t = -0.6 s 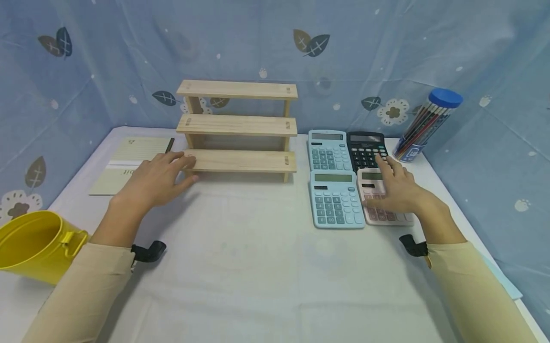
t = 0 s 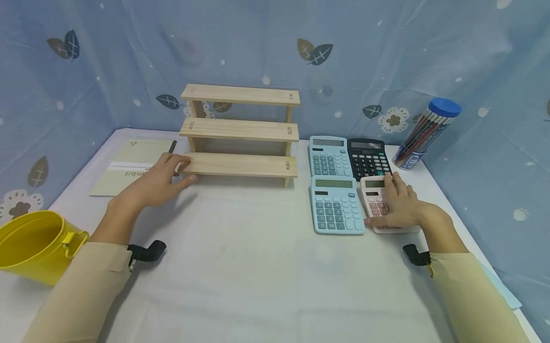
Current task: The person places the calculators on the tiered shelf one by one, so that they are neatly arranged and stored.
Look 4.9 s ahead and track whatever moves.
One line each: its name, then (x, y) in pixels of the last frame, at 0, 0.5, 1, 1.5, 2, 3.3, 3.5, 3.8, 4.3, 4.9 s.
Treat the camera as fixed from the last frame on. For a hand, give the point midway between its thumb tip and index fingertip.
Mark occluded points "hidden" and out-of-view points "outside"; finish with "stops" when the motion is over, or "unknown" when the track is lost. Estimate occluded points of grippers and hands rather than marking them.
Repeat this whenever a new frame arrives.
pink calculator: (385, 204) (387, 202) (387, 193) (378, 176) (350, 157) (291, 116) (281, 108) (267, 100) (256, 99) (254, 94)
left hand: (192, 169) (190, 163) (189, 157) stops
right hand: (379, 197) (385, 195) (390, 183) (383, 170) (353, 151) (291, 111) (281, 103) (266, 96) (253, 96) (245, 97)

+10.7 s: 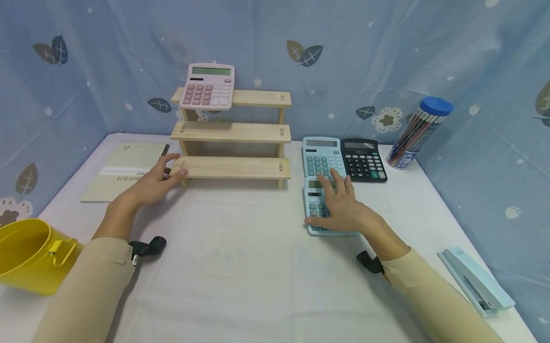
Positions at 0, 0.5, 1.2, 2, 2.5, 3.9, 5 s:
light blue calculator: (329, 206) (335, 206) (335, 201) (327, 169) (319, 144) (280, 107) (266, 92)
right hand: (315, 196) (327, 205) (337, 198) (333, 166) (324, 141) (280, 102) (264, 92)

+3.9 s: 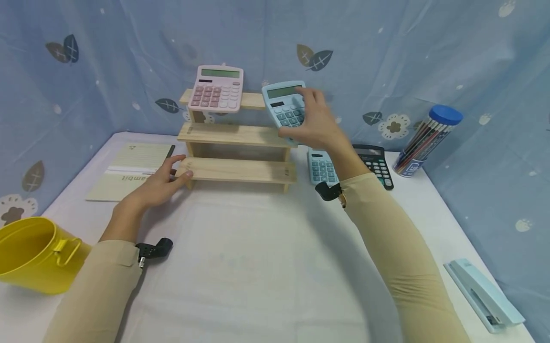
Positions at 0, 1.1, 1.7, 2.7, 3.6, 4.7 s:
light blue calculator: (290, 111) (277, 96) (271, 93) (265, 92) stops
right hand: (289, 106) (272, 96) (271, 99) (269, 100) (297, 104) (335, 133)

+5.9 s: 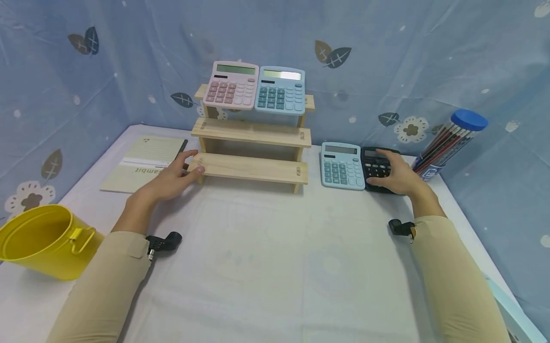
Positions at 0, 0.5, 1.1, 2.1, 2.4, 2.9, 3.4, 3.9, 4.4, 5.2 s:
black calculator: (383, 170) (382, 170) (384, 170) (389, 170) (391, 162) (386, 158) (376, 151) (345, 151) (322, 152) (282, 149)
right hand: (376, 164) (375, 169) (380, 166) (390, 163) (392, 157) (382, 154) (369, 147) (343, 150) (319, 154) (286, 154)

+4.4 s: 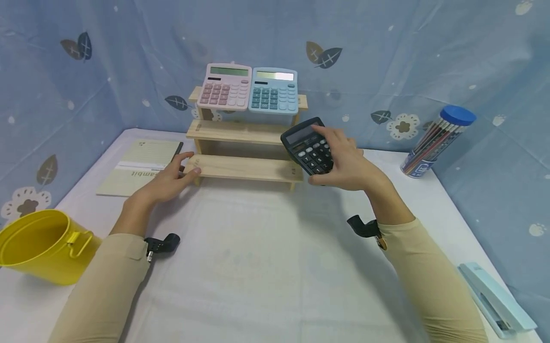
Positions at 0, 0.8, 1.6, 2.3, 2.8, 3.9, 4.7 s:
black calculator: (310, 149) (278, 147) (255, 138) (245, 132) (232, 130) (221, 127) (219, 126)
right hand: (313, 153) (280, 154) (255, 146) (244, 138) (233, 135) (222, 130) (220, 129)

